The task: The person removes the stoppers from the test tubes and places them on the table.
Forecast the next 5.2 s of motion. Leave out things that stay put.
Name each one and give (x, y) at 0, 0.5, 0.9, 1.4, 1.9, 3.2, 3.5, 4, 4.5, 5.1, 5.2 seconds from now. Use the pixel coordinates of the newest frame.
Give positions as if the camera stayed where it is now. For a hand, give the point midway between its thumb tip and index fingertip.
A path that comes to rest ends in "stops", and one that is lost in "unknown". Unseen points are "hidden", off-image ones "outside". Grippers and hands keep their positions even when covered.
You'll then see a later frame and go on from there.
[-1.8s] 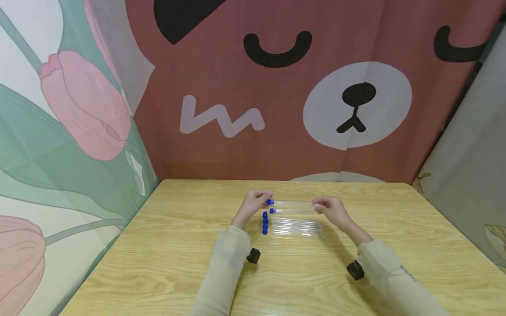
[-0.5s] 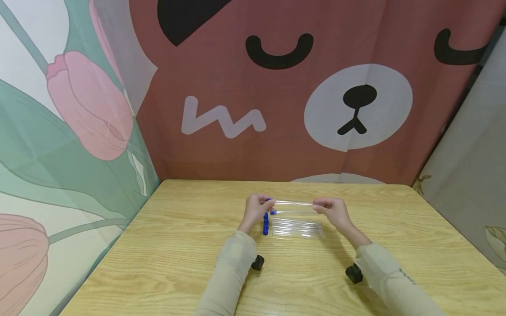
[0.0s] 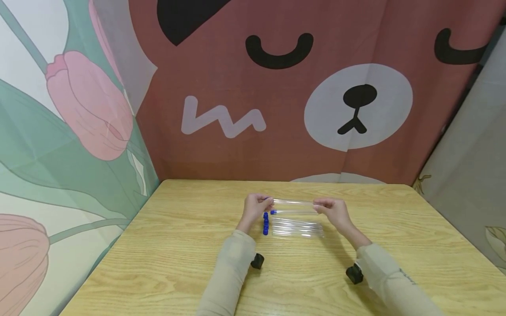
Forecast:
clear test tube: (296, 203) (296, 202) (297, 202) (298, 212) (297, 212) (297, 216) stops
blue stopper: (270, 200) (268, 200) (268, 199) (267, 200) (268, 201) (268, 203) (266, 202) (264, 196) (264, 204) (264, 210) (264, 210)
left hand: (275, 199) (271, 197) (270, 197) (270, 198) (271, 198) (271, 202) (270, 203) (268, 198) (268, 207) (267, 211) (267, 212)
right hand: (316, 204) (316, 203) (318, 205) (316, 211) (316, 212) (312, 219) stops

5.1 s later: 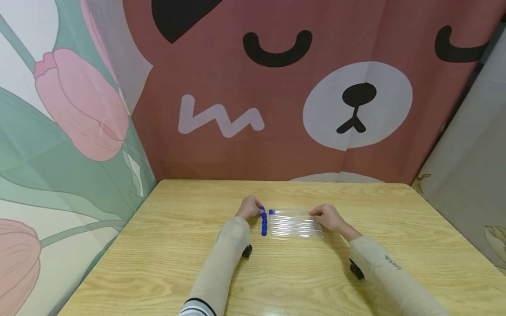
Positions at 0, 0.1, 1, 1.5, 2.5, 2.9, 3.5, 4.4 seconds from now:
clear test tube: (295, 212) (295, 212) (295, 212) (295, 212) (299, 205) (303, 199) (298, 201) (296, 202)
blue stopper: (271, 212) (271, 212) (271, 212) (271, 212) (277, 200) (280, 193) (275, 197) (271, 199)
left hand: (266, 211) (265, 212) (268, 201) (266, 204) (263, 200) (269, 191) (272, 191) (277, 200)
right hand: (313, 217) (313, 217) (312, 209) (313, 212) (318, 209) (323, 202) (320, 204) (319, 205)

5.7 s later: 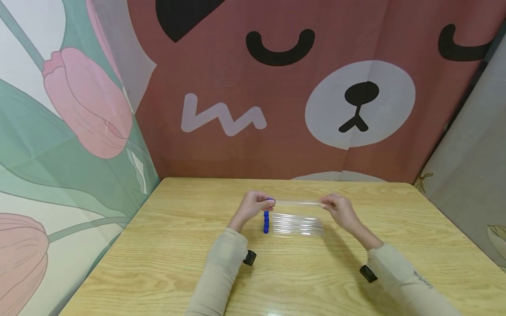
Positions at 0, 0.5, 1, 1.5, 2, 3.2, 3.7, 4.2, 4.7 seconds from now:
right hand: (323, 204) (324, 204) (325, 203) (324, 202) (323, 202) (318, 208) (316, 210) (313, 212) (313, 215)

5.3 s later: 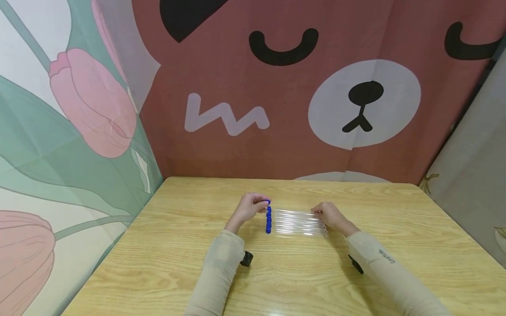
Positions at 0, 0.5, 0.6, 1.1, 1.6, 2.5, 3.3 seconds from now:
blue stopper: (268, 201) (267, 199) (267, 198) (266, 192) (268, 191) (268, 201) (268, 204)
right hand: (316, 214) (317, 208) (317, 208) (315, 204) (315, 202) (316, 205) (317, 207)

